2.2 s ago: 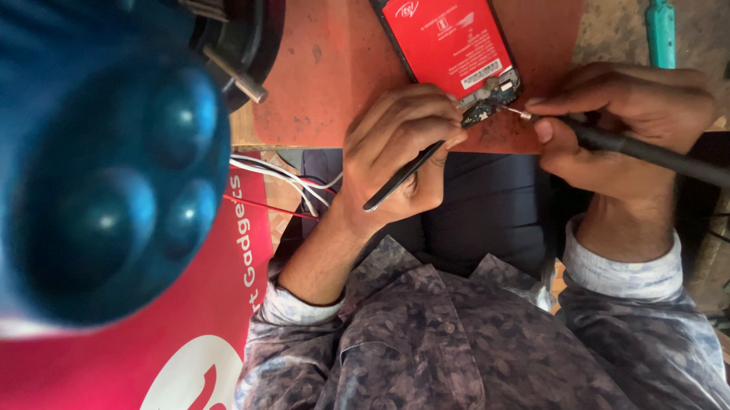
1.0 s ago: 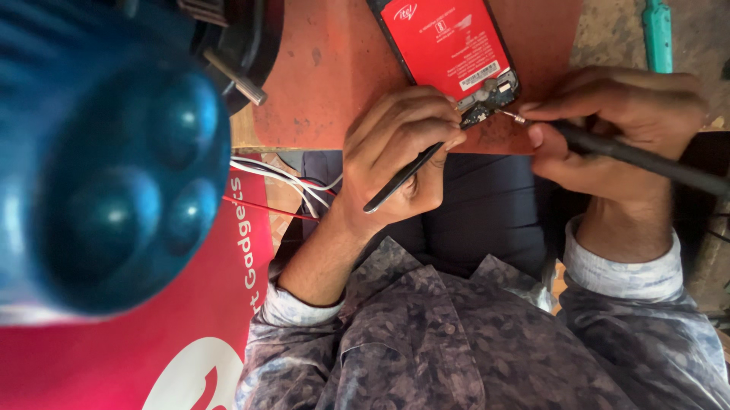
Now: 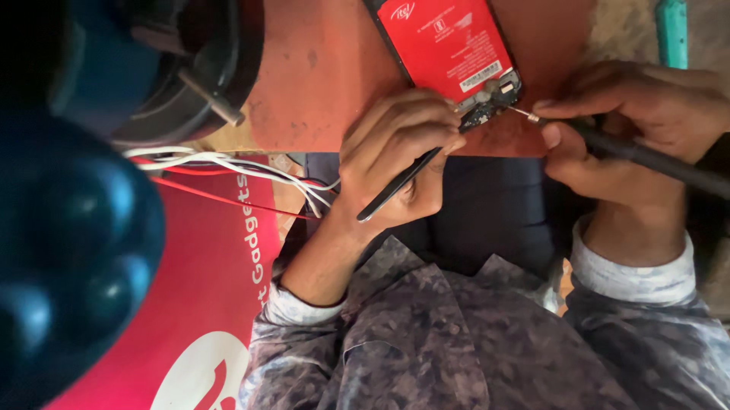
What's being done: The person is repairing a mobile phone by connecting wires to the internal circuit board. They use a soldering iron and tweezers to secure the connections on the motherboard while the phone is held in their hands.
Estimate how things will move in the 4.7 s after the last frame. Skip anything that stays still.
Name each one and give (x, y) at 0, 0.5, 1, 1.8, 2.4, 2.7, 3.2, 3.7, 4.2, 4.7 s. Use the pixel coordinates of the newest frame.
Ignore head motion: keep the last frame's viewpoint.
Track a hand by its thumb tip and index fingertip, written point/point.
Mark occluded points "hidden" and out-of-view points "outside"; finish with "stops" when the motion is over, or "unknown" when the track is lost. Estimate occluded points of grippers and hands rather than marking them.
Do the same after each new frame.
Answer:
black soldering iron: (627, 149) (629, 160) (621, 159) (616, 160) (578, 144) (573, 142) (573, 140) (571, 138) (608, 149) (612, 157)
black tweezers: (405, 179) (403, 180) (400, 188) (394, 188) (390, 184) (389, 182) stops
right hand: (548, 123)/(559, 100) (549, 137)/(567, 108) (542, 147)/(558, 122) (532, 149)/(554, 130) (491, 131)/(520, 89) (490, 132)/(514, 83) (488, 125)/(517, 80) (488, 127)/(513, 78) (534, 133)/(545, 101) (538, 142)/(548, 120)

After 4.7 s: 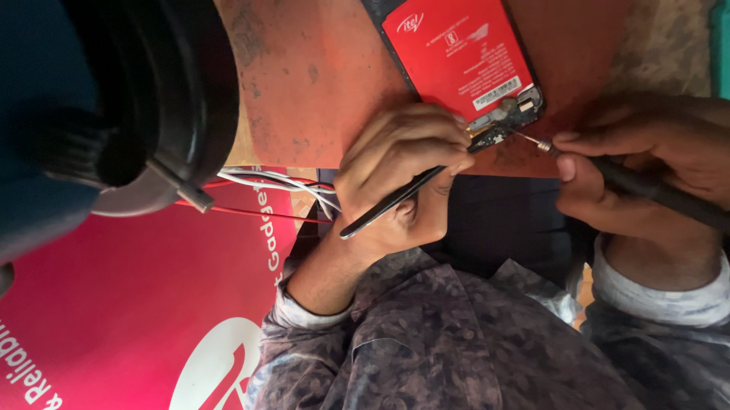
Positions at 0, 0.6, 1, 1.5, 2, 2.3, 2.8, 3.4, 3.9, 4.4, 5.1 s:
black soldering iron: (636, 184) (631, 191) (632, 191) (631, 191) (634, 192) (638, 190) (641, 192) (647, 182) (644, 166) (644, 166) (586, 171)
black tweezers: (399, 196) (400, 195) (400, 195) (399, 196) (404, 196) (402, 196) (404, 198) (417, 184) (371, 155) (366, 151) (392, 183)
left hand: (467, 153)/(456, 152) (469, 152)/(457, 150) (468, 152)/(457, 151) (468, 152)/(457, 150) (467, 153)/(460, 152) (467, 151)/(461, 150) (471, 152)/(460, 151) (478, 148)/(473, 141) (448, 144)/(425, 127) (438, 141)/(414, 127) (461, 147)/(448, 145)
right hand: (557, 161)/(570, 139) (540, 170)/(562, 143) (545, 170)/(572, 147) (543, 170)/(566, 143) (548, 166)/(574, 145) (553, 159)/(580, 140) (558, 162)/(585, 142) (579, 157)/(605, 134) (595, 150)/(610, 128) (591, 150)/(609, 130) (513, 148)/(537, 103)

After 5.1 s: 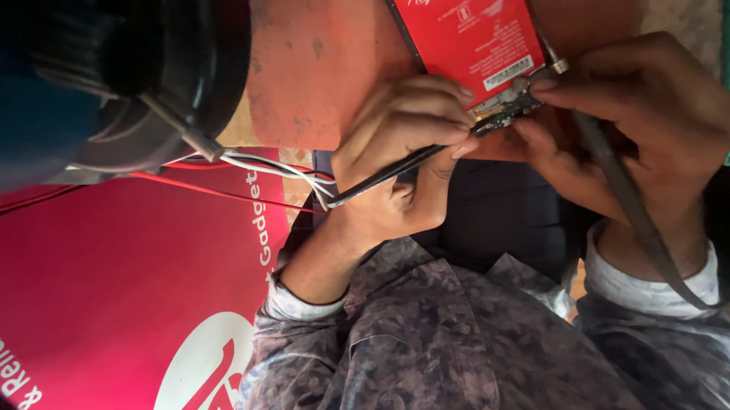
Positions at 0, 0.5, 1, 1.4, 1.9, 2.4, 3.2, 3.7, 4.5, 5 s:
black soldering iron: (603, 156) (598, 149) (627, 168) (645, 154) (590, 142) (593, 143) (607, 148) (595, 144) (604, 134) (651, 174)
black tweezers: (399, 169) (407, 172) (411, 179) (414, 179) (414, 177) (412, 179) (406, 181) (403, 177) (405, 178) (413, 182)
left hand: (473, 130)/(460, 127) (477, 130)/(465, 127) (478, 132)/(471, 129) (480, 133)/(473, 130) (479, 135)/(471, 130) (480, 133)/(472, 129) (478, 134)/(466, 131) (476, 133)/(462, 129) (476, 131)/(463, 128) (485, 133)/(477, 134)
right hand: (525, 131)/(553, 83) (518, 128)/(547, 76) (543, 136)/(568, 102) (572, 121)/(593, 80) (498, 142)/(548, 69) (515, 128)/(557, 75) (532, 121)/(560, 76) (500, 153)/(565, 71) (499, 147)/(569, 57) (592, 137)/(622, 104)

